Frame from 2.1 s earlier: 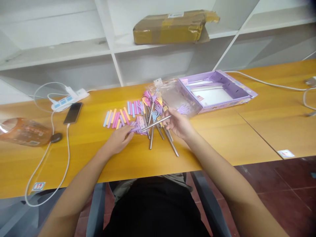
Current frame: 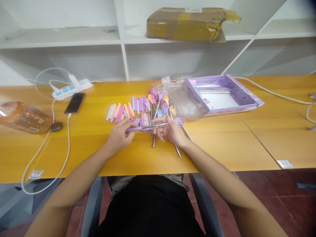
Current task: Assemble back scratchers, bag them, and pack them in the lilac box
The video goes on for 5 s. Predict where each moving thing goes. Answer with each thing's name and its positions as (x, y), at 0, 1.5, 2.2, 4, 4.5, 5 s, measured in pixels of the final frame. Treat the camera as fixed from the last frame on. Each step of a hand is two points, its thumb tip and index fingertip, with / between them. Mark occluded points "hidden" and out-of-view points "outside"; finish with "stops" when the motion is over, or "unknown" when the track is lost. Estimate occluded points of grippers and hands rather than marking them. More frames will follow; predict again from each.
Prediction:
telescopic back scratcher with purple claw: (162, 124) (156, 132) (153, 132) (148, 154) (165, 157) (161, 157)
purple handle grip: (134, 129) (139, 134) (138, 131) (58, 163) (69, 159) (79, 159)
left hand: (130, 131)/(136, 128) (134, 138)/(141, 134) (132, 132)/(138, 128) (83, 152)/(84, 169) (83, 149)/(80, 161) (72, 153)/(70, 163)
right hand: (168, 117)/(153, 123) (158, 125)/(141, 125) (156, 125)/(144, 134) (197, 142)/(199, 158) (245, 148)/(251, 160) (236, 146)/(241, 158)

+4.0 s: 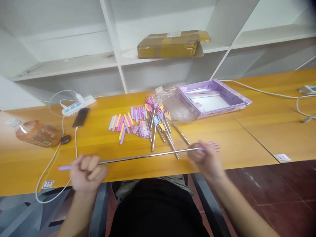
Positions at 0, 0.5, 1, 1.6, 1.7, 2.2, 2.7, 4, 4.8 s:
telescopic back scratcher with purple claw: (146, 156) (162, 159) (159, 159) (154, 167) (154, 171) (149, 161) (150, 159) (161, 160) (161, 155)
purple handle grip: (72, 167) (80, 165) (87, 166) (122, 171) (134, 174) (132, 162) (133, 162) (89, 164) (118, 162)
left hand: (91, 157)/(92, 173) (91, 156)/(88, 167) (82, 160)/(80, 171) (120, 162)/(117, 178) (129, 163)/(127, 181) (131, 153)/(127, 168) (132, 153)/(129, 168) (86, 156)/(80, 168) (114, 154)/(110, 168)
right hand: (188, 143)/(194, 157) (234, 145)/(244, 156) (227, 144)/(236, 156) (183, 153)/(184, 168) (171, 157)/(171, 173) (157, 157)/(162, 168) (159, 151)/(166, 165) (234, 149)/(241, 161) (211, 138)/(210, 152)

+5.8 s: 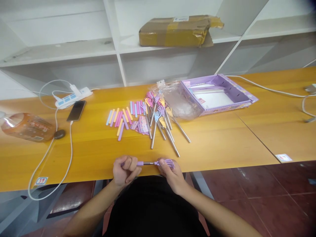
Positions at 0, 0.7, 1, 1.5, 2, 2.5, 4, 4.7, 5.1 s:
telescopic back scratcher with purple claw: (149, 163) (146, 168) (166, 152) (165, 152) (162, 151) (161, 149) (150, 128) (135, 120) (136, 120)
purple handle grip: (131, 163) (120, 180) (64, 160) (86, 157) (85, 156) (110, 157) (140, 136) (128, 131) (129, 134)
clear plastic bag: hidden hidden hidden hidden hidden hidden hidden (179, 105) (171, 96)
left hand: (129, 156)/(123, 170) (121, 190)/(112, 191) (59, 150)/(59, 170) (81, 148)/(76, 162) (79, 148)/(75, 161) (105, 148)/(102, 163) (145, 138)/(146, 133) (138, 128)/(133, 127) (140, 131)/(140, 131)
right hand: (160, 158)/(166, 172) (167, 152)/(173, 167) (250, 136)/(257, 153) (234, 139)/(244, 153) unknown

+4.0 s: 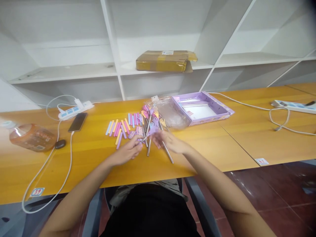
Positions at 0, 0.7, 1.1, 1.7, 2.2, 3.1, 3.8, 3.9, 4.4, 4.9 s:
telescopic back scratcher with purple claw: (147, 136) (134, 129) (135, 130) (136, 137) (142, 139) (159, 140) (152, 145) stops
purple handle grip: (138, 143) (127, 139) (129, 142) (130, 151) (134, 153) (157, 155) (162, 153) stops
clear plastic bag: hidden (172, 117) (164, 109) (139, 138) (140, 138) (131, 133) (121, 135) (126, 136) stops
left hand: (142, 144)/(144, 141) (136, 137)/(132, 136) (138, 139)/(139, 139) (138, 138)/(139, 142) (140, 138)/(143, 150) (142, 141)/(148, 150) (126, 130)/(131, 132) stops
right hand: (158, 129)/(156, 138) (173, 117)/(175, 116) (171, 115)/(168, 109) (149, 137)/(142, 135) (145, 133)/(144, 134) (159, 122)/(153, 126) (146, 139)/(148, 146) (145, 140)/(148, 147) (144, 141)/(144, 145) (145, 141)/(144, 144)

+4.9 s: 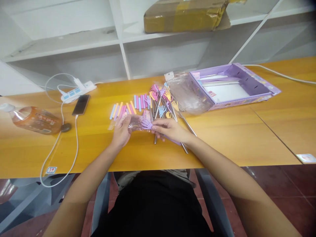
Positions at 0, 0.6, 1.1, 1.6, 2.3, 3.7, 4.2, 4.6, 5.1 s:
telescopic back scratcher with purple claw: (160, 132) (157, 131) (157, 132) (152, 131) (144, 125) (129, 119) (124, 113) (128, 115) (132, 115)
purple handle grip: (172, 140) hidden hidden hidden (158, 130) (141, 127) (135, 123) (137, 123) (140, 125)
clear plastic bag: (130, 122) (131, 124) (132, 123) (134, 124) (133, 119) (121, 113) (120, 109) (126, 115) (128, 111)
left hand: (130, 114)/(136, 118) (139, 120)/(137, 121) (142, 124)/(140, 123) (147, 129)/(144, 126) (139, 120)/(136, 119) (151, 132)/(150, 130) (144, 125)/(144, 125) (142, 123)/(144, 123) (148, 131)/(148, 132)
right hand: (151, 129)/(150, 131) (151, 131)/(158, 127) (151, 134)/(157, 126) (150, 134)/(149, 120) (150, 130)/(156, 126) (145, 139)/(156, 131) (147, 142)/(149, 126) (150, 134)/(149, 136) (150, 136)/(149, 134)

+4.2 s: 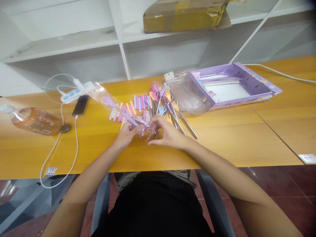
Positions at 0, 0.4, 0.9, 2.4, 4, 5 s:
telescopic back scratcher with purple claw: (123, 114) (128, 116) (132, 115) (134, 118) (135, 123) (136, 125)
purple handle grip: (135, 123) (137, 123) (140, 126) (145, 130) (148, 135) (146, 137)
clear plastic bag: (120, 110) (125, 115) (128, 111) (128, 113) (125, 114) (131, 118)
left hand: (144, 126)/(144, 126) (142, 123)/(144, 123) (148, 131)/(148, 133) (152, 136)/(149, 140) (151, 141)/(142, 151) unknown
right hand: (147, 143)/(149, 127) (150, 135)/(149, 137) (149, 137)/(149, 135) (150, 129)/(157, 134) (151, 135)/(160, 142) (150, 143)/(157, 149)

